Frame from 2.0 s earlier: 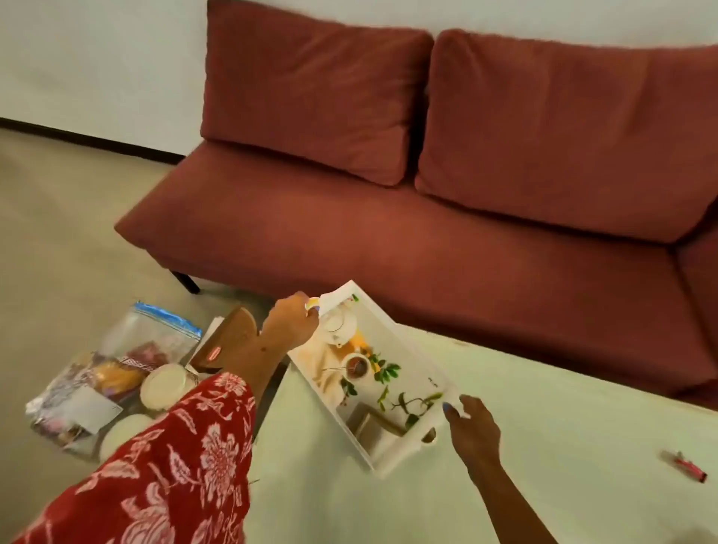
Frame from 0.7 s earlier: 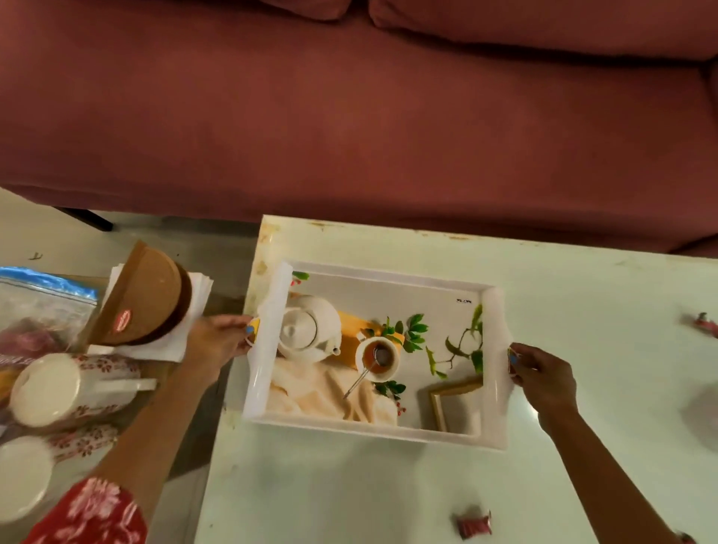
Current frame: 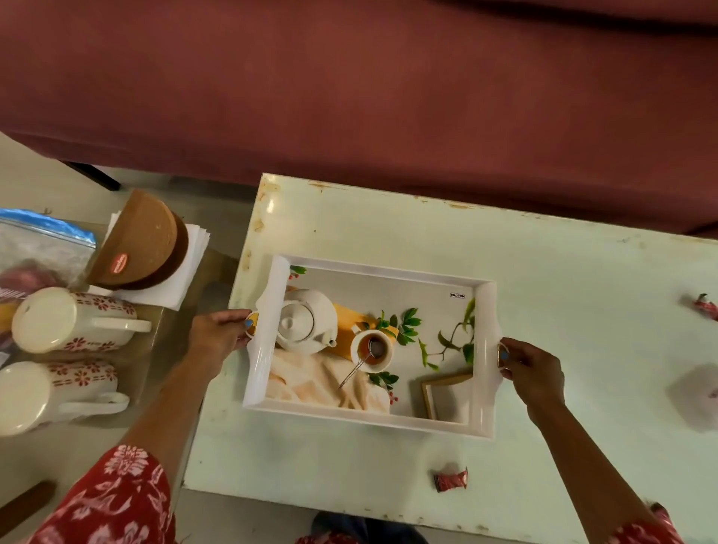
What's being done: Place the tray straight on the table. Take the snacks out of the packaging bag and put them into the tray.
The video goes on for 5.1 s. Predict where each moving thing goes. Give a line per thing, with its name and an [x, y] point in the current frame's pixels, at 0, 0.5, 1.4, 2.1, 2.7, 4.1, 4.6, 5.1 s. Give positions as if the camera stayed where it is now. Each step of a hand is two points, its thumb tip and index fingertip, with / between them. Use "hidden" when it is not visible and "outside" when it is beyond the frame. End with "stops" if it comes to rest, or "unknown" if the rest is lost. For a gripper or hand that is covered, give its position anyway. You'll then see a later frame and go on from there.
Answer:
white printed serving tray: [372, 345] [379, 322] stops
clear zip bag with blue seal: [36, 264] [36, 264] [57, 302] [66, 296] [64, 114] [343, 367] [356, 379] [388, 362]
red and yellow snack packet: [22, 289] [22, 289] [22, 289] outside hidden hidden hidden outside
left hand: [255, 324]/[251, 315] [221, 330]/[222, 322] outside outside unknown
right hand: [503, 357]/[502, 342] [501, 339]/[514, 323] outside outside outside [358, 470]/[348, 460] [467, 466]/[467, 427] [597, 424]/[594, 388]

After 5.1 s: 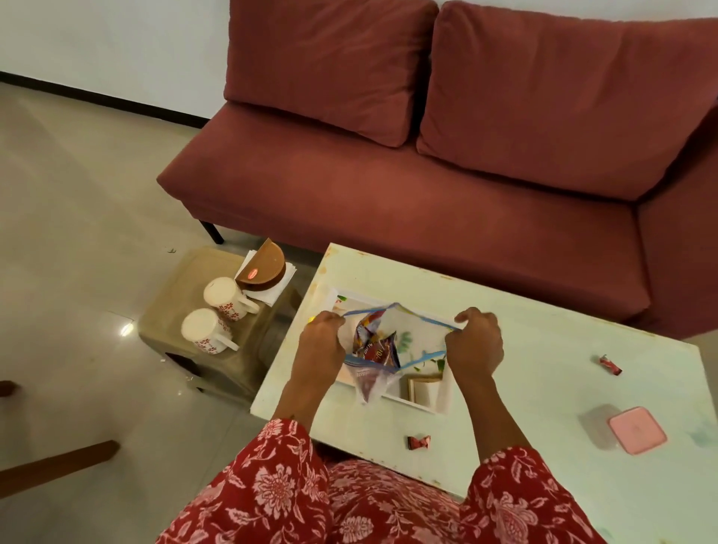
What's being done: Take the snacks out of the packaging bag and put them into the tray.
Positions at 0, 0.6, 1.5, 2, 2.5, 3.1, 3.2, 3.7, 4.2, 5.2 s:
clear zip bag with blue seal: [387, 348] [372, 386] [391, 335] [373, 326] [393, 337] [411, 351] [419, 357] [420, 370] [395, 341] [388, 341]
red and yellow snack packet: [379, 352] [357, 381] [437, 293] [451, 351] [449, 382] [451, 372] stops
yellow and red snack packet with purple corner: [368, 325] [368, 323] [367, 321] [346, 308] [370, 322] [382, 330] [377, 345] [390, 349] [423, 314] [455, 333]
salted peanuts packet: hidden hidden [379, 350] [354, 340] [377, 354] [388, 362] [392, 369] [386, 359] [380, 349] [364, 345]
left hand: [343, 335]/[343, 317] [334, 353]/[340, 330] [346, 320]/[344, 302] [323, 309]/[321, 290] [334, 323]/[336, 304] [362, 333]/[368, 311] [371, 336]/[377, 315] [371, 339]/[382, 319] [353, 317]/[355, 297] [328, 325]/[336, 306]
right hand: [458, 332]/[459, 320] [344, 403]/[352, 415] [468, 281]/[464, 276] [464, 353]/[460, 352] [468, 392]/[460, 388] [391, 328]/[394, 335] [371, 333]/[379, 343] [371, 370]/[385, 364] [419, 310]/[435, 322] [459, 332]/[457, 335]

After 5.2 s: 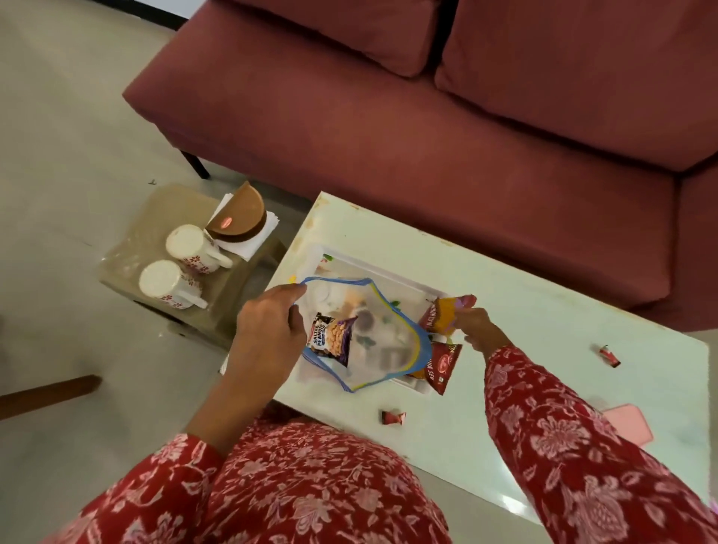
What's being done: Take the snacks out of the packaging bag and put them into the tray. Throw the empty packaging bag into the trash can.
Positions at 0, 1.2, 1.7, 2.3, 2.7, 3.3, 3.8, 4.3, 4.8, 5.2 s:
clear zip bag with blue seal: [361, 333] [373, 406] [365, 390] [314, 316] [334, 319] [360, 326] [377, 354] [424, 376] [480, 519] outside
salted peanuts packet: [331, 337] [357, 375] [357, 342] [437, 333] [416, 337] hidden hidden hidden hidden [417, 339]
left hand: [288, 309]/[301, 285] [328, 376]/[344, 345] [308, 358]/[320, 324] [252, 316]/[251, 284] [252, 312]/[265, 285] [327, 280]/[342, 295] [404, 327]/[388, 299] [415, 375]/[425, 337] [521, 519]/[492, 397] outside
right hand: [451, 312]/[448, 314] [366, 377]/[370, 383] [377, 335]/[373, 326] [455, 339]/[448, 335] [418, 345]/[424, 354] [372, 305]/[373, 296] [399, 335]/[422, 304] [448, 369]/[430, 336] [489, 502]/[501, 480] outside

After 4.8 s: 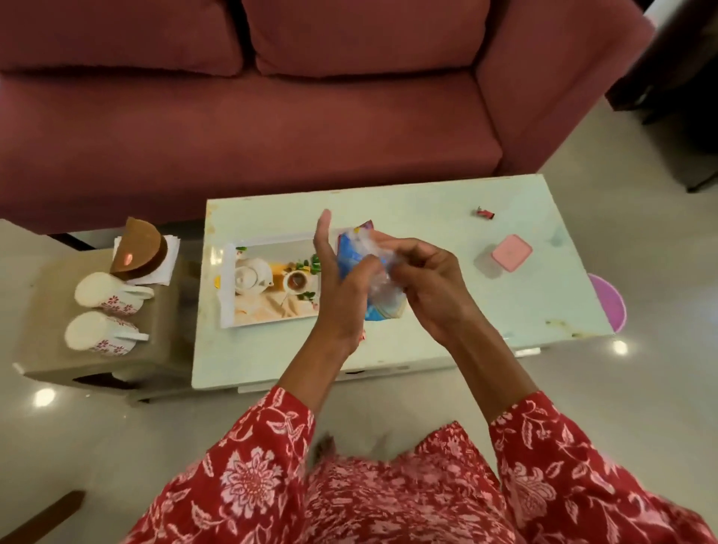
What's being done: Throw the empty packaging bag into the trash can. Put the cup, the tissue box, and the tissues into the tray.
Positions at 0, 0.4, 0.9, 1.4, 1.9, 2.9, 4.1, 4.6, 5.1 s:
clear zip bag with blue seal: [371, 273] [557, 263] [630, 235] [650, 196] [659, 228] [625, 285] hidden hidden hidden
left hand: [389, 254]/[349, 206] [559, 257]/[558, 230] [633, 244]/[628, 230] [631, 185]/[650, 185] [662, 223]/[642, 219] [631, 248]/[614, 251] [430, 246]/[410, 245] [319, 264]/[304, 272] [226, 278]/[208, 296]
right hand: [384, 274]/[374, 247] [555, 277]/[534, 275] [638, 252]/[625, 239] [640, 207]/[642, 191] [661, 238]/[662, 228] [651, 275]/[648, 272] [488, 229]/[482, 232] [363, 228]/[361, 233] [250, 238]/[257, 240]

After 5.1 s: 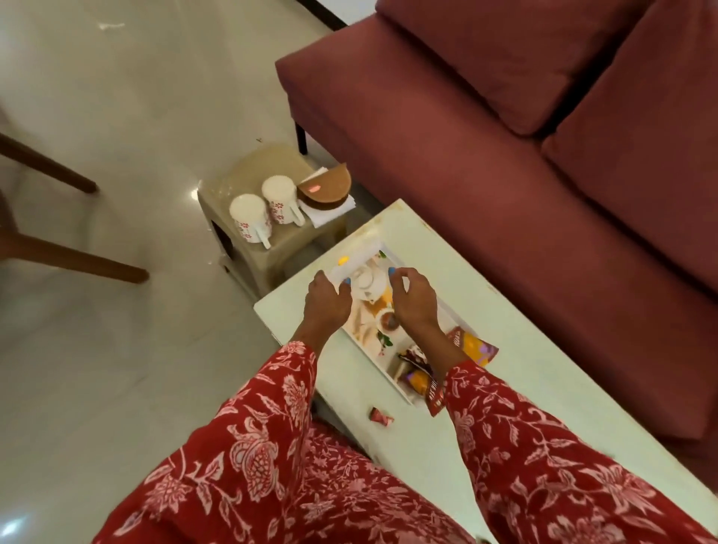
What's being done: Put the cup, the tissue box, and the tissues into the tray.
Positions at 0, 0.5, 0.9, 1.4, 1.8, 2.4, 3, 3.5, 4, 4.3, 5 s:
white mug with red flowers: [282, 197] [282, 197] [277, 197] [281, 197] [349, 232] [401, 296] [402, 300] [409, 301] stops
white mug with red flowers: [251, 218] [251, 218] [254, 215] [258, 221] [317, 256] [385, 314] [386, 318] stops
brown semicircular tissue holder: [325, 187] [325, 187] [325, 187] [325, 187] [325, 187] [325, 187] [325, 187] [325, 187] [325, 187] [329, 184] [343, 190]
left hand: [347, 279]/[322, 274] [261, 224]/[242, 194] [254, 229]/[249, 187] [257, 232]/[251, 196] [320, 271]/[313, 231] [384, 334]/[380, 292] [383, 336]/[379, 296] [358, 281]/[338, 249] [303, 185]/[297, 169] [309, 195]/[308, 178] [331, 194]/[334, 175]
right hand: [393, 270]/[396, 274] [289, 207]/[300, 180] [278, 208]/[268, 174] [274, 204]/[274, 172] [351, 245]/[345, 208] [406, 309]/[396, 273] [405, 314]/[398, 279] [388, 266]/[399, 242] [326, 189]/[339, 189] [328, 185]/[338, 202] [351, 179]/[361, 181]

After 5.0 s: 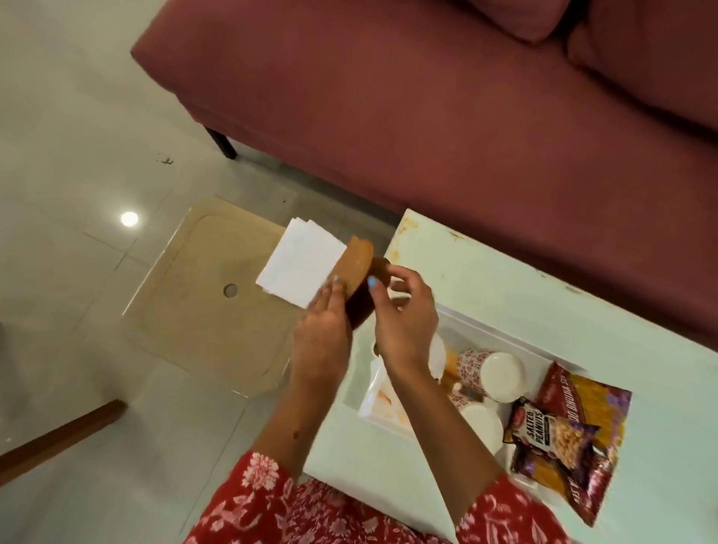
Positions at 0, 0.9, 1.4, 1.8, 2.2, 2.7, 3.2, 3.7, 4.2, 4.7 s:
brown semicircular tissue holder: [359, 280] [427, 345] [423, 338] stops
stack of white tissues: [303, 262] [303, 262] [303, 262] [319, 264] [335, 282] [436, 334] [438, 332] [435, 335] [433, 355] [433, 355]
left hand: [349, 307]/[336, 267] [419, 369]/[418, 351] [309, 274]/[291, 263] [302, 270]/[260, 254] [316, 292]/[306, 276] [418, 349]/[419, 332] [426, 354]/[426, 337] [424, 396]/[420, 372] [424, 385]/[420, 349] [393, 363]/[377, 347]
right hand: [374, 275]/[387, 264] [438, 369]/[434, 346] [347, 290]/[368, 286] [313, 271]/[333, 277] [331, 291]/[349, 283] [448, 357]/[441, 365] [445, 356]/[438, 357] [440, 350]/[447, 353] [485, 389]/[494, 361] [653, 474]/[637, 469]

